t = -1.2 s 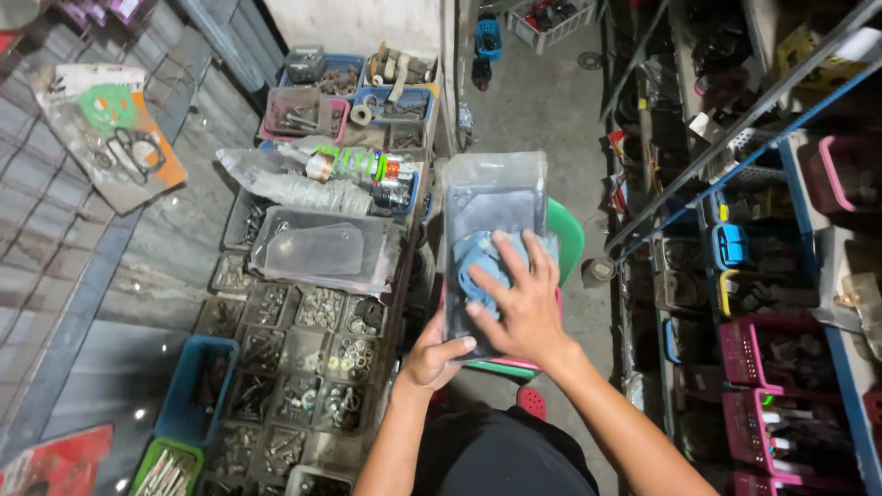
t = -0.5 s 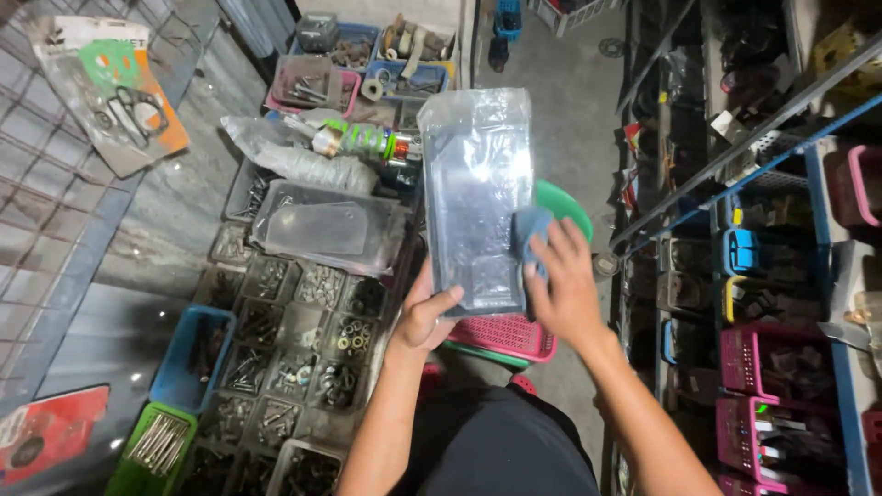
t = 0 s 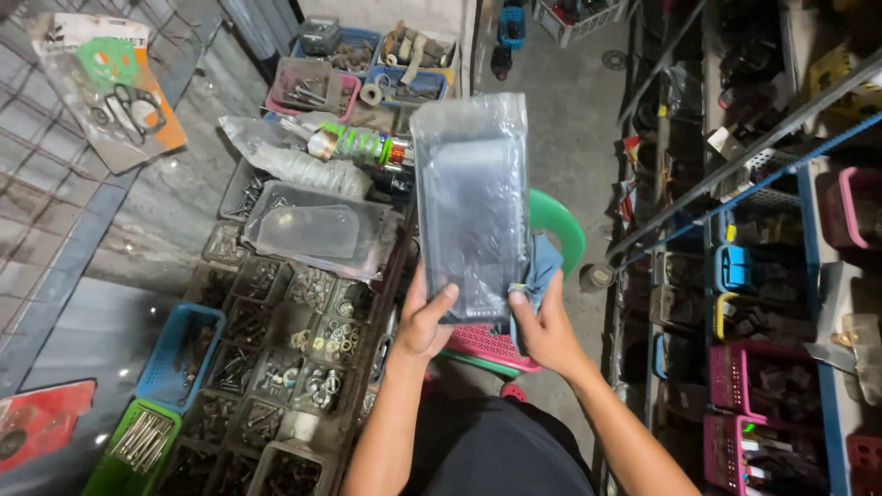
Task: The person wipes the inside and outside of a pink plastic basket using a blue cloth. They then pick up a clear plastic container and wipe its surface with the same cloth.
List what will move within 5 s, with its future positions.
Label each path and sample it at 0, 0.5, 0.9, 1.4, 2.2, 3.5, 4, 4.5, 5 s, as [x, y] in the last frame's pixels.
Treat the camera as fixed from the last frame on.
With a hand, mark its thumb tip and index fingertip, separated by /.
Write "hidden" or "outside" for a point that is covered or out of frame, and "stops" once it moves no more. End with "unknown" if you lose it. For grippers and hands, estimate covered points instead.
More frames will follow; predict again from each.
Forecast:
dark rectangular item in clear plastic wrap: [471, 209] [491, 230] [481, 233] [494, 289] [503, 240] [499, 222] [497, 226] [519, 240] [498, 231]
blue cloth: [539, 271] [559, 254] [544, 282] [554, 293] [528, 237] [524, 282] [493, 299] [592, 257] [569, 267]
left hand: [453, 290]/[438, 243] [453, 303]/[446, 260] [460, 270]/[440, 223] [486, 236]/[471, 206] [454, 253]/[450, 239] [437, 279]/[437, 258] [440, 257]/[423, 242] [458, 267]/[441, 250] [432, 268]/[418, 245]
right hand: [509, 297]/[536, 255] [557, 209]/[540, 231] [509, 291]/[520, 291] [527, 318]/[526, 306] [505, 289]/[520, 247] [499, 286]/[546, 276] [493, 280]/[489, 278] [592, 226]/[594, 234] [577, 245]/[565, 245]

